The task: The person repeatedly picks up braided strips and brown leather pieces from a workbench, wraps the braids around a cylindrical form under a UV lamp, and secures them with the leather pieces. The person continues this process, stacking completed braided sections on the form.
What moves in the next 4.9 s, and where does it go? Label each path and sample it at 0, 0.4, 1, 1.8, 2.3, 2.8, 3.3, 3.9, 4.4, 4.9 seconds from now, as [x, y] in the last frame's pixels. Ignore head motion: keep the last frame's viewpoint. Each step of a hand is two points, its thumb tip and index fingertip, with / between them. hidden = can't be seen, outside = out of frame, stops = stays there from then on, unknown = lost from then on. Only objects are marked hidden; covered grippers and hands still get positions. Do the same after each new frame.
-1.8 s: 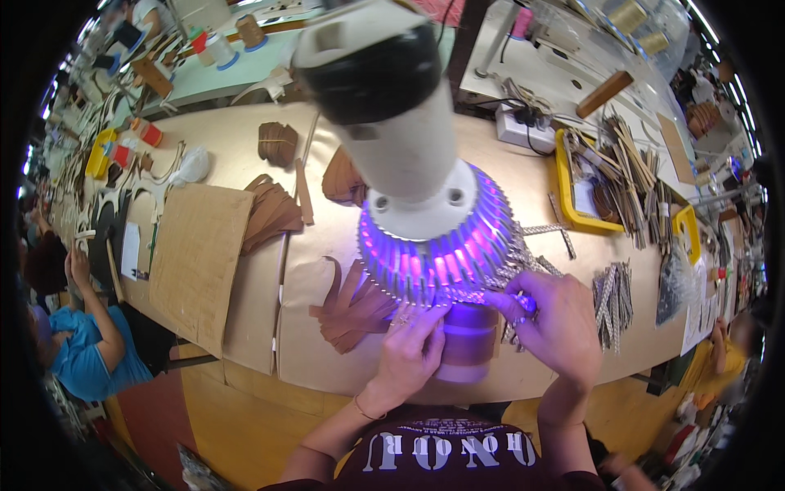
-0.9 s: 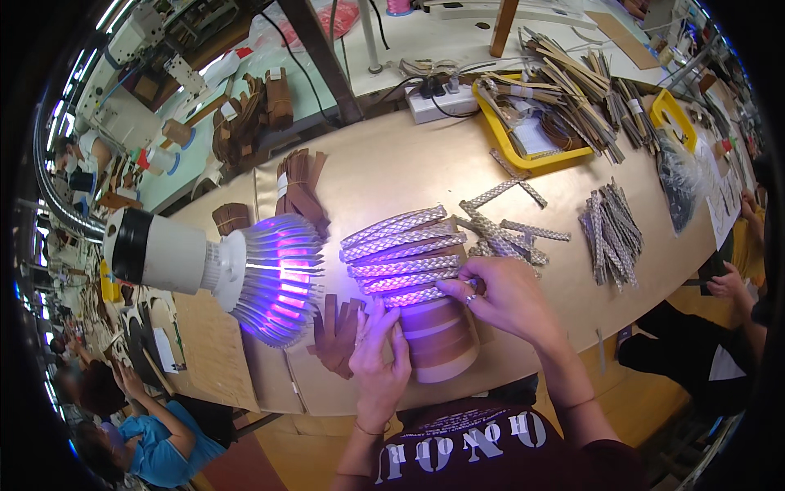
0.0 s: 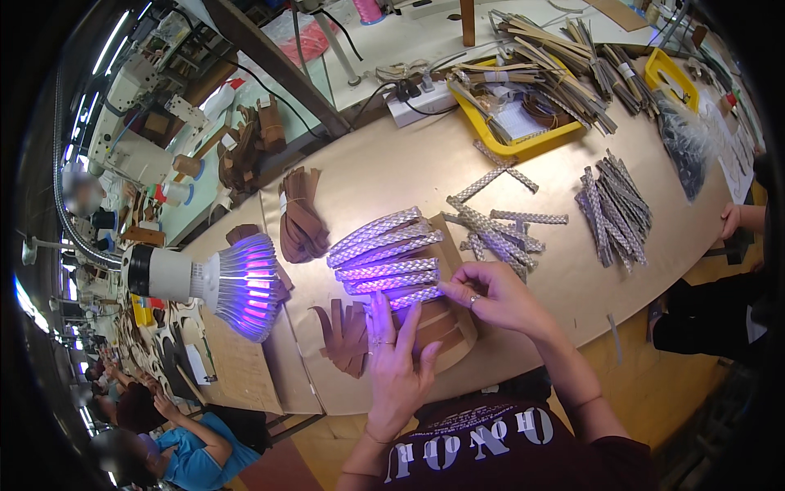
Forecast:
silver braided strip: [408, 298] [409, 300] [413, 303] [406, 312] [402, 280] [393, 280] stops
silver braided strip: hidden hidden hidden hidden hidden hidden hidden [583, 213] [581, 251] [554, 270]
left hand: [433, 340]/[416, 302] [438, 346]/[416, 306] [439, 354]/[416, 313] [430, 351]/[407, 322] [381, 333]/[374, 314] [364, 320]/[357, 313] [352, 327]/[350, 320] [380, 352]/[376, 348] [559, 311]/[559, 291] [553, 309]/[553, 304]
right hand: [441, 289]/[451, 295] [440, 292]/[446, 295] [447, 307]/[455, 299] [445, 297]/[451, 298] [446, 268]/[464, 268] [422, 301]/[433, 287] [543, 243]/[550, 237] [590, 230]/[598, 231] [587, 248]/[581, 257] [603, 223]/[591, 233]

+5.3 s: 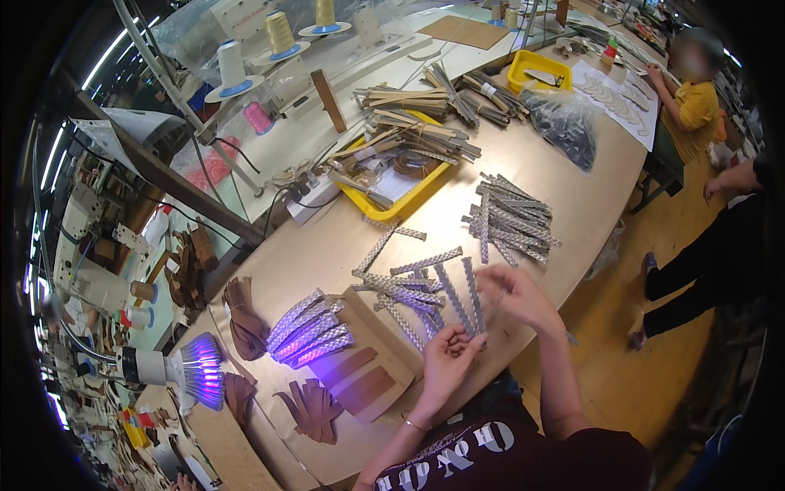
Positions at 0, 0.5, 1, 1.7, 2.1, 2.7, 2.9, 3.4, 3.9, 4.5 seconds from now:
silver braided strip: [473, 298] [441, 313] [384, 344] [443, 371] [470, 359] [464, 358] stops
silver braided strip: [454, 298] [435, 320] stops
left hand: [480, 337]/[474, 331] [453, 364]/[441, 347] [380, 399]/[377, 374] [417, 416]/[416, 393] [479, 403]/[469, 372] [505, 387]/[483, 351] [506, 382]/[489, 348] [504, 382]/[491, 348] [497, 380]/[490, 350] [490, 375]/[488, 350]
right hand: [480, 279]/[480, 280] [454, 298]/[448, 286] [377, 336]/[373, 334] [457, 341]/[454, 337] [483, 351]/[498, 343] [500, 336]/[503, 330] [498, 338]/[501, 331] [498, 337]/[500, 331] [498, 342]/[498, 338] [488, 344]/[491, 334]

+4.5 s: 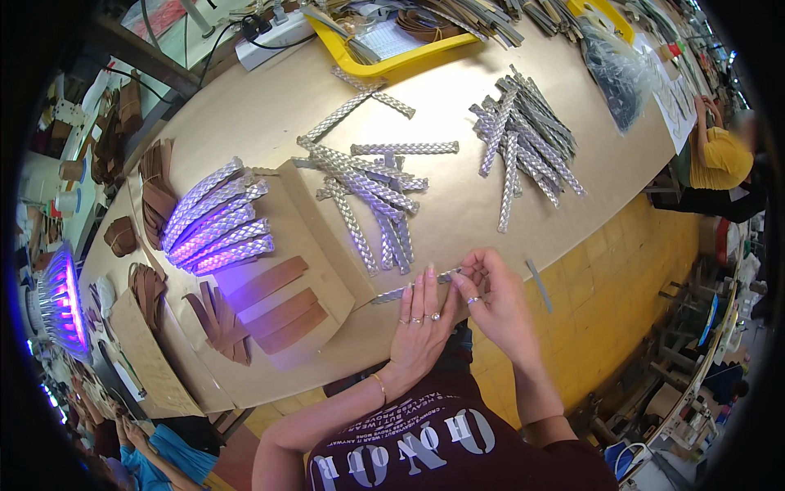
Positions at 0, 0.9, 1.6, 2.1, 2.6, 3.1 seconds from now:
silver braided strip: [418, 286] [419, 287] [420, 287] [418, 286] [420, 298] [282, 315]
left hand: [444, 313]/[450, 283] [443, 314]/[450, 282] [438, 307]/[440, 279] [441, 306]/[443, 276] [414, 326]/[420, 296] [256, 342]/[247, 294]
right hand: [457, 281]/[464, 269] [460, 273]/[478, 265] [467, 271]/[484, 254] [470, 291]/[462, 267] [460, 303]/[449, 284] [321, 302]/[326, 295]

